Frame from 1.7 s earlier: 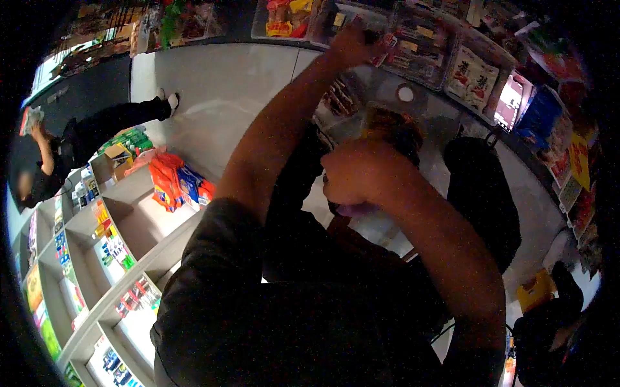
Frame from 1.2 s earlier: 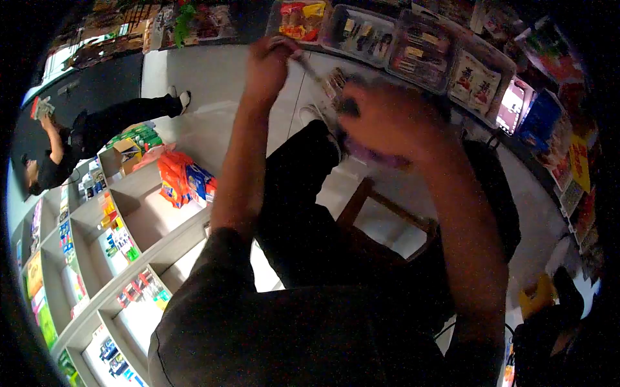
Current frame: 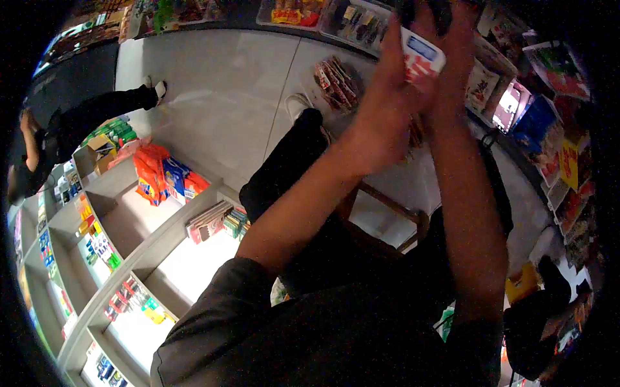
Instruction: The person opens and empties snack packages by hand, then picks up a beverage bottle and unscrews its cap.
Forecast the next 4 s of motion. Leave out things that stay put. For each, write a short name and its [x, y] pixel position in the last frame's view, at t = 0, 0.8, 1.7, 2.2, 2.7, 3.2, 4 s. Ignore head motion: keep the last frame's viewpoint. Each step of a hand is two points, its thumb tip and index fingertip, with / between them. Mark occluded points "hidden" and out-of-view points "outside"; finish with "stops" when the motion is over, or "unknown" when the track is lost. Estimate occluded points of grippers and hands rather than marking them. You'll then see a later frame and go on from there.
clear snack packet with red and blue label: [419, 50] [320, 18] [333, 15] hidden hidden hidden [366, 52]
purple and dark gray cloth: [426, 14] [370, 33] [342, 84] [398, 51] [420, 54] [368, 63] [414, 48]
left hand: [385, 33]/[399, 21] [342, 26]/[353, 4] outside [334, 11]/outside [353, 22]/outside [305, 16]/outside [307, 11]/outside
right hand: [412, 2]/outside [358, 29]/[368, 20] [342, 55]/[353, 35] [396, 26]/[403, 10] [400, 28]/[398, 9] [364, 34]/[375, 16] outside/[427, 1]

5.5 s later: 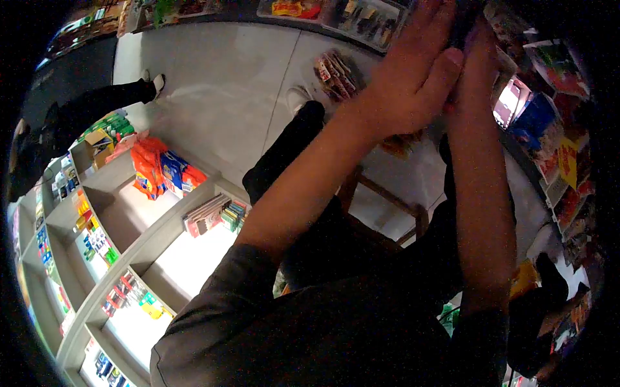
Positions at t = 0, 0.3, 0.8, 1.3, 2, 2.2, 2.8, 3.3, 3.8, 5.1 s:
clear snack packet with red and blue label: hidden hidden [410, 122] [405, 152] [306, 62] [303, 56] [337, 96] [321, 90] [306, 85] [306, 85]
purple and dark gray cloth: hidden [359, 74] [430, 22] [450, 31] [362, 136] [402, 82] [382, 86] [350, 97] [376, 227] [450, 266]
clear beverage bottle with white cap: hidden hidden hidden hidden [414, 90] [414, 90] [414, 90] [414, 90] [419, 102] [319, 382]
left hand: [471, 50]/outside outside [424, 24]/[414, 4] [472, 54]/outside outside/[295, 8] [301, 22]/[294, 18] [338, 103]/[350, 84] [343, 98]/[350, 77] [412, 99]/[411, 83] [316, 338]/[341, 290]

